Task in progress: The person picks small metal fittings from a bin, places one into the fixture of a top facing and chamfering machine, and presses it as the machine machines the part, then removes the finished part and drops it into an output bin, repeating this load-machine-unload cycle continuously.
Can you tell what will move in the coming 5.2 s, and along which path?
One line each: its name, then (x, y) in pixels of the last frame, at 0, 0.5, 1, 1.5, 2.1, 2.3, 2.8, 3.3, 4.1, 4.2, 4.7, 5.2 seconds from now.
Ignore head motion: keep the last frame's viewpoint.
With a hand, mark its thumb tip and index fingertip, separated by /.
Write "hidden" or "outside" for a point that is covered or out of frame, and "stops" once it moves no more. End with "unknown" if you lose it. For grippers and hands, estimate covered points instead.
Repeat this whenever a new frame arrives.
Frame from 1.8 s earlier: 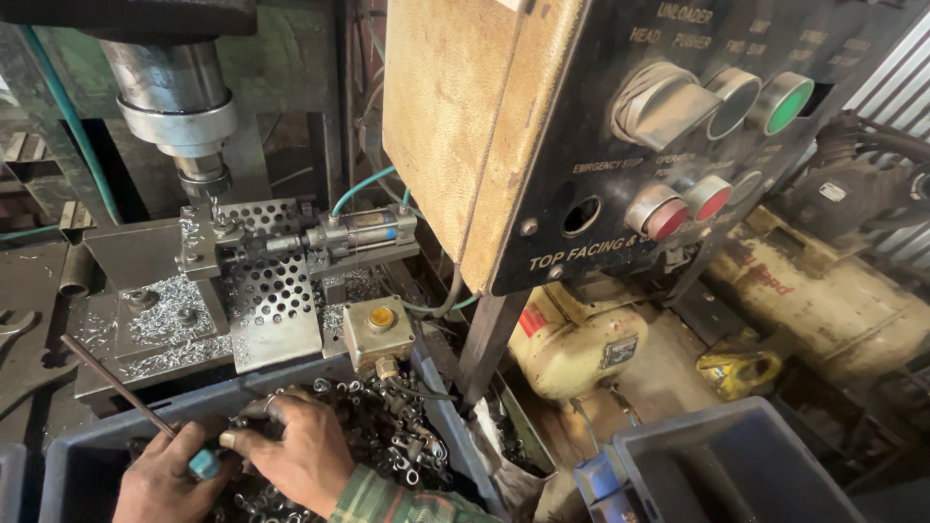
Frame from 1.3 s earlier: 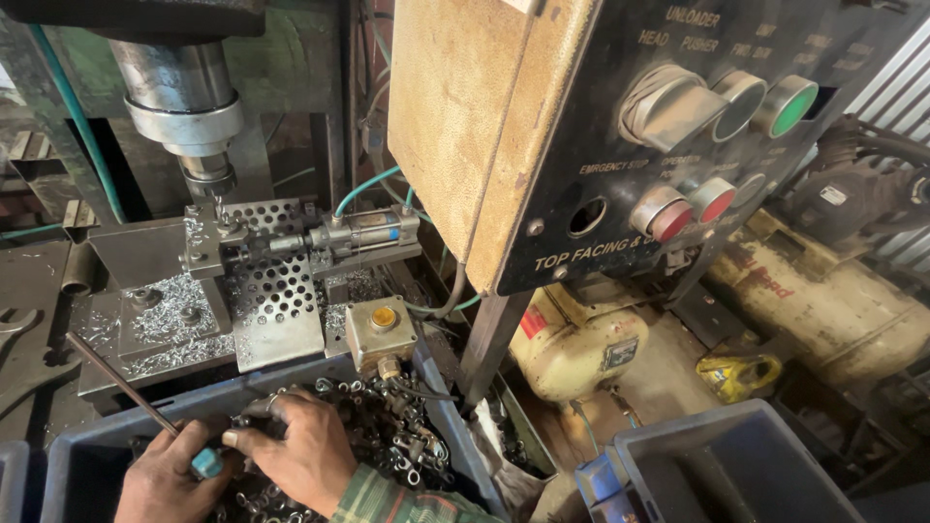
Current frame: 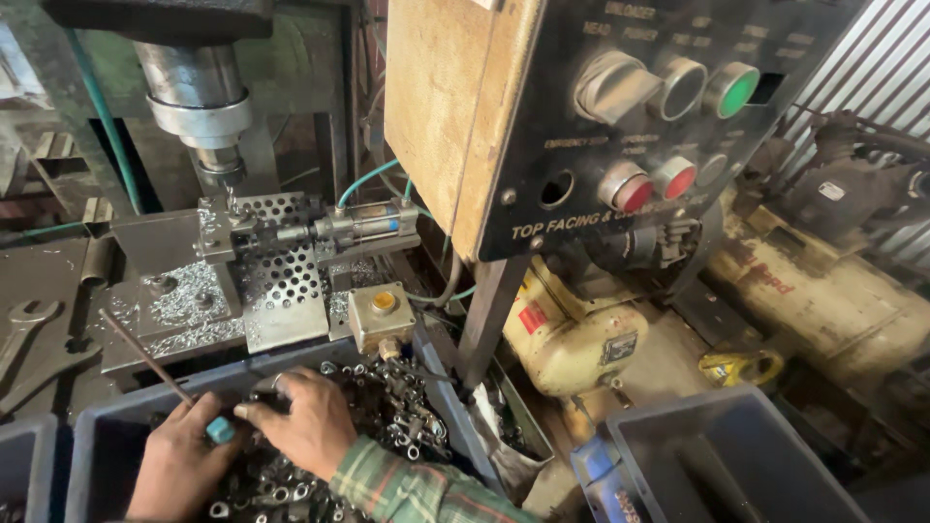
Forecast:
blue-handled screwdriver: (180, 391) (185, 387) (182, 398) (178, 403) (178, 403) (179, 402) (179, 402) (179, 401) (181, 401) (183, 402) (171, 424) (169, 425)
left hand: (240, 433)/(228, 406) (251, 419)/(229, 380) (253, 417)/(224, 375) (255, 422)/(219, 383) (252, 424)/(224, 389) (253, 424)/(223, 389) (252, 424)/(225, 391) (251, 425)/(225, 394) (256, 422)/(227, 379) (256, 419)/(225, 378) (254, 437)/(211, 399) (252, 437)/(210, 399)
right hand: (244, 413)/(261, 392) (249, 421)/(254, 394) (252, 430)/(244, 397) (256, 436)/(247, 402) (255, 436)/(248, 400) (257, 438)/(250, 402) (257, 437)/(250, 402) (255, 437)/(249, 400) (259, 438)/(251, 400) (258, 437)/(249, 399) (261, 443)/(248, 411) (262, 444)/(251, 414)

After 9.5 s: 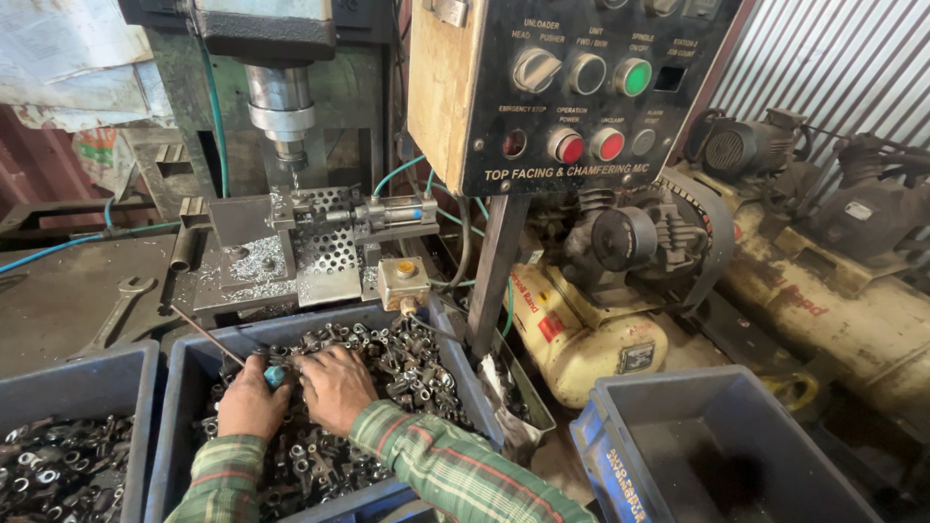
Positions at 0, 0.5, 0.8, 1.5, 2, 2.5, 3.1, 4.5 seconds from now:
left hand: (295, 374)/(266, 342) (295, 372)/(265, 344) (295, 373)/(266, 343) (290, 384)/(262, 360) (297, 372)/(266, 342) stops

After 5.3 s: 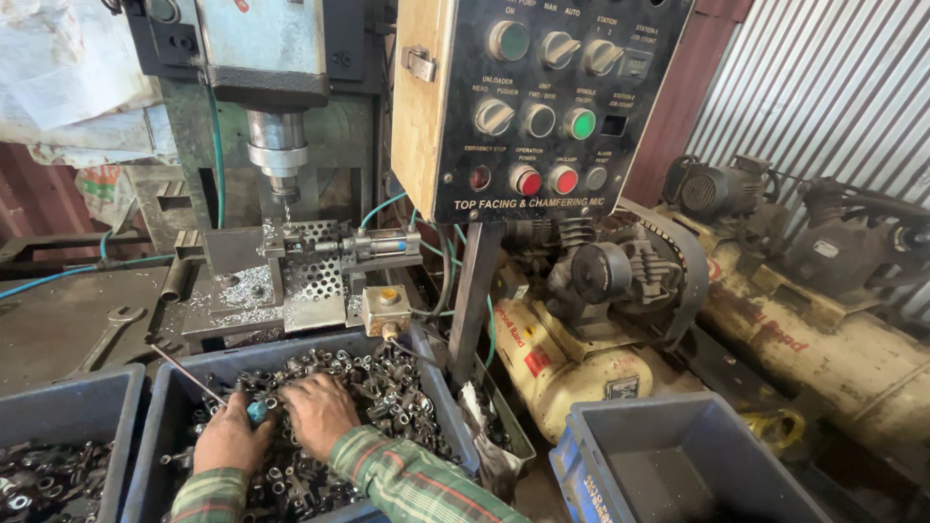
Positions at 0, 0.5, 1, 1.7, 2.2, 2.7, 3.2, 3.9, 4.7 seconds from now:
blue-handled screwdriver: (215, 394) (215, 392) (219, 364) (289, 303) (292, 260) (271, 235) (88, 325) (71, 427) (71, 441)
small metal fitting: hidden hidden (296, 363) (339, 327) (327, 320) (328, 313) (319, 308) (317, 252) (307, 242)
left hand: (281, 410)/(248, 379) (282, 409)/(249, 381) (293, 371)/(273, 359) (314, 347)/(283, 292) (303, 266)/(297, 262) (297, 242)/(299, 243) (141, 341)/(116, 341) (103, 437)/(112, 434) (121, 444)/(128, 440)
right hand: (282, 398)/(277, 384) (283, 398)/(278, 385) (307, 365)/(298, 349) (346, 312)/(335, 305) (328, 340)/(328, 311) (326, 331)/(327, 314) (333, 309)/(328, 303) (317, 248)/(319, 246) (381, 299)/(400, 285)

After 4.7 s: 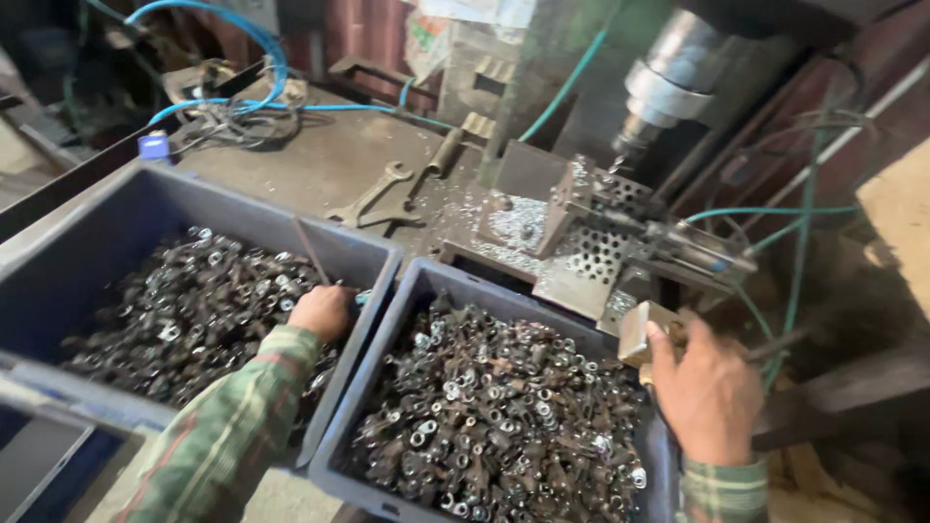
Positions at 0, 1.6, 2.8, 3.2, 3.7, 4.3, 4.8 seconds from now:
blue-handled screwdriver: (325, 276) (501, 278) (567, 220) (603, 201) stops
small metal fitting: hidden hidden (520, 340) (518, 341) (520, 338) (536, 330) (543, 328)
left hand: (353, 301)/(358, 298) (519, 333)/(532, 286) (577, 231)/(562, 224) (597, 215)/(581, 212) stops
right hand: (652, 331)/(681, 323) (499, 306)/(499, 297) (514, 354)/(511, 335) (512, 357)/(515, 329) (512, 359)/(518, 327) (527, 350)/(536, 323) (534, 346)/(544, 324)

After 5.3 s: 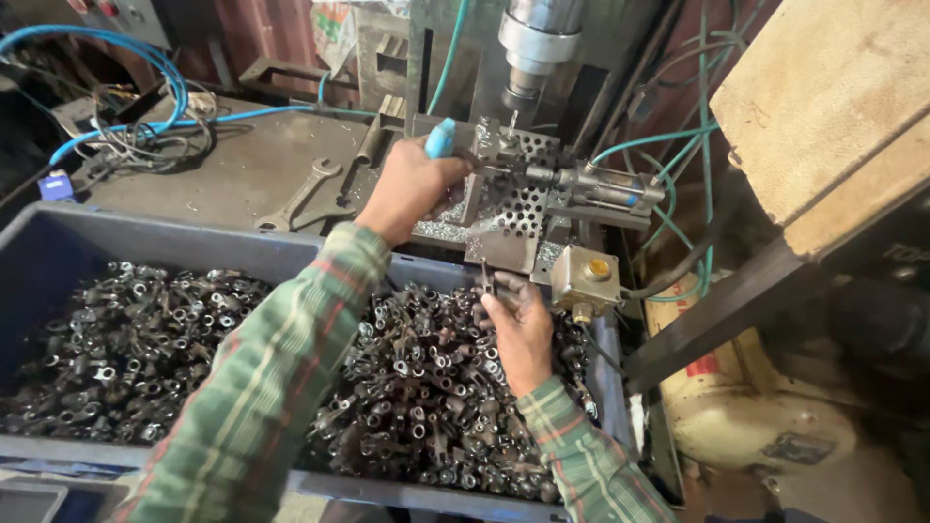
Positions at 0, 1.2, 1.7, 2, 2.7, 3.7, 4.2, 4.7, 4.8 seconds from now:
blue-handled screwdriver: (439, 148) (269, 304) (268, 314) (267, 313) (268, 312) (258, 306) (239, 283) (245, 251) (271, 242)
small metal fitting: (488, 285) (514, 170) stops
small metal fitting: hidden hidden hidden hidden hidden hidden hidden (322, 275) (346, 270)
left hand: (470, 171)/(468, 176) (290, 344)/(306, 325) (289, 350)/(304, 335) (286, 345)/(307, 330) (291, 357)/(307, 331) (271, 351)/(286, 321) (277, 328)/(272, 309) (316, 290)/(305, 281) (342, 288)/(331, 278)
right hand: (488, 299)/(494, 279) (521, 187)/(519, 190) (582, 282)/(606, 275) (549, 274)/(579, 280) (429, 346)/(456, 324) (440, 348)/(463, 315) (492, 370)/(511, 358) (531, 403)/(553, 374) (533, 414)/(559, 389)

